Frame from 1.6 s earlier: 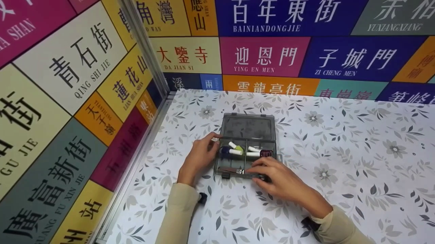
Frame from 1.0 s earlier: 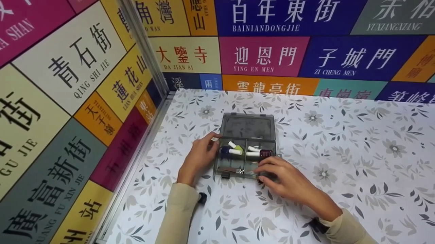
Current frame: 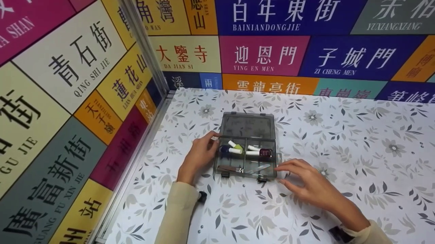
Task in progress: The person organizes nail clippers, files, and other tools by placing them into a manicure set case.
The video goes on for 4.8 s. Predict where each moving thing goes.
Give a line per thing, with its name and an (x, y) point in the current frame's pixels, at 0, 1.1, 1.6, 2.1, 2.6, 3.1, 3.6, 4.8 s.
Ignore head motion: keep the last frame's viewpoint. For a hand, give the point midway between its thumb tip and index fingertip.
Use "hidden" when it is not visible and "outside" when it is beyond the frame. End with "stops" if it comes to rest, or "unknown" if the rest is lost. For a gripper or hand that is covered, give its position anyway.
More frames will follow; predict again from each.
right hand: (282, 173) (307, 178) (308, 184) (313, 190) (318, 194) (323, 194) (324, 194) (320, 193)

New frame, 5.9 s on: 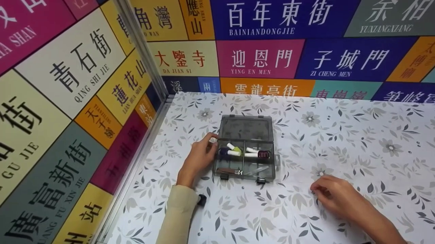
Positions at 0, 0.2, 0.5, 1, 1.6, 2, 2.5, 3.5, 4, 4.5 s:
thin translucent manicure stick: hidden hidden hidden (296, 192) (287, 188) (281, 184) (272, 181) (261, 177) (258, 175) (258, 175)
right hand: (317, 188) (314, 187) (311, 187) (302, 190) (294, 186) (289, 183) (282, 181) (272, 174) (272, 171) (279, 174)

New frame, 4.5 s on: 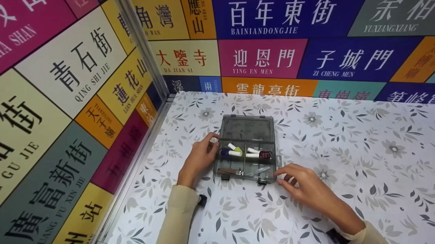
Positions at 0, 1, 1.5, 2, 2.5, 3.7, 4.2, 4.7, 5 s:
right hand: (280, 175) (296, 184) (303, 190) (313, 190) (324, 188) (345, 183) stops

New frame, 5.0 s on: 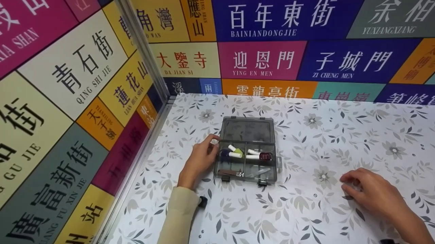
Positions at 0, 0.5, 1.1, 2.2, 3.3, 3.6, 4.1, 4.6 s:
small clear manicure tool: hidden hidden (322, 184) (287, 180) (265, 173) (263, 173) stops
right hand: (344, 181) (339, 180) (327, 179) (292, 176) (277, 173) (275, 173) (276, 172) (280, 169)

